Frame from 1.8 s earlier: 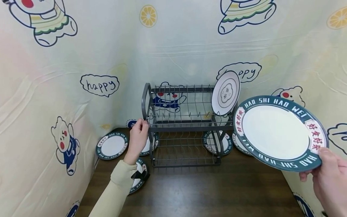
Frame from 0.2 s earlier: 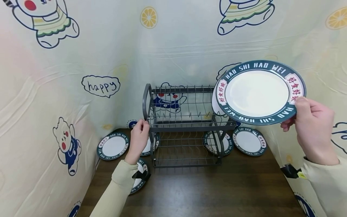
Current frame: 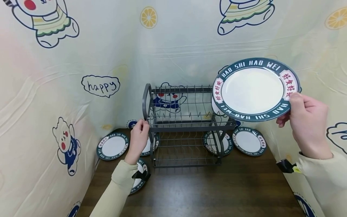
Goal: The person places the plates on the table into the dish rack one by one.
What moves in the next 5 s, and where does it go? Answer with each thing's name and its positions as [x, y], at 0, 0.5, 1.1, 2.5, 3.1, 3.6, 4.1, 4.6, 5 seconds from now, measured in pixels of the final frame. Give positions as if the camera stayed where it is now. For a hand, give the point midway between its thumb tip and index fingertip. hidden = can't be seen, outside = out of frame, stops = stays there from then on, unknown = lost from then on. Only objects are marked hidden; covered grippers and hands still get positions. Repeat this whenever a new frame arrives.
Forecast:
white plate with teal lettered rim: [254, 89] [245, 82] [237, 81] [223, 88] [220, 90] stops
right hand: [281, 99] [271, 91] [260, 88] [235, 89] [228, 91] stops

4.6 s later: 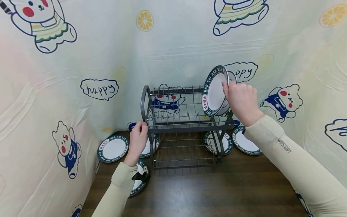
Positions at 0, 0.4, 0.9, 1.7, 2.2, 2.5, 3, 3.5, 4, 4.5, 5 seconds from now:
right hand: [224, 90] [225, 90] [225, 91] [233, 94] [237, 106] [240, 112] [244, 122] [247, 131] [248, 136] [247, 140] [246, 142]

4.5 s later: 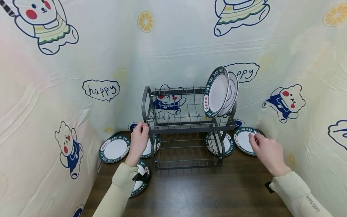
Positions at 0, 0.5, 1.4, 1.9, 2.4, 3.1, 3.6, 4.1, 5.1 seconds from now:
right hand: [248, 141] [247, 143] [242, 148] [241, 151] [238, 152] [234, 153] [231, 155] [230, 157] [227, 157]

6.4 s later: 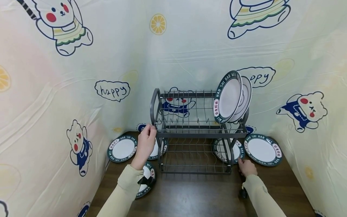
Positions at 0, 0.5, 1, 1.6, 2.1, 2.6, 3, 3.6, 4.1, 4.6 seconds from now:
white plate with teal lettered rim: [228, 150] [229, 151] [229, 151] [231, 150] [234, 152] [237, 154] [242, 156] [251, 158] [257, 159] [260, 159]
right hand: [235, 165] [235, 165] [236, 165] [237, 162] [241, 163] [244, 165] [249, 167] [258, 170] [266, 173] [272, 173]

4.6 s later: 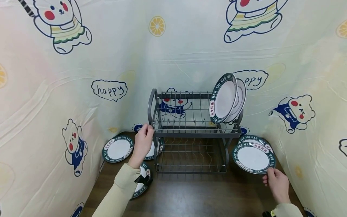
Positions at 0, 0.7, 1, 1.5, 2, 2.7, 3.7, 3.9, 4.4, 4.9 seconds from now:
white plate with teal lettered rim: [254, 159] [257, 160] [258, 159] [261, 158] [265, 157] [268, 155] [275, 154] [274, 151] [272, 140] [266, 133]
right hand: [264, 172] [269, 175] [271, 174] [274, 174] [280, 173] [286, 171] [301, 171] [301, 166] [302, 154] [297, 143]

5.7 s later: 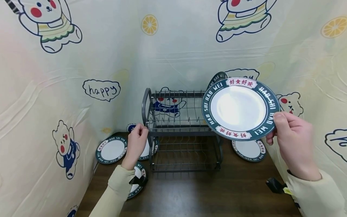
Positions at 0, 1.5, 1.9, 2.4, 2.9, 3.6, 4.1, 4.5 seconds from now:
white plate with teal lettered rim: [240, 109] [220, 88] [215, 90] [211, 91] [208, 97] [205, 99] stops
right hand: [267, 117] [238, 94] [230, 94] [222, 94] [216, 98] [211, 100] [208, 99] [207, 98]

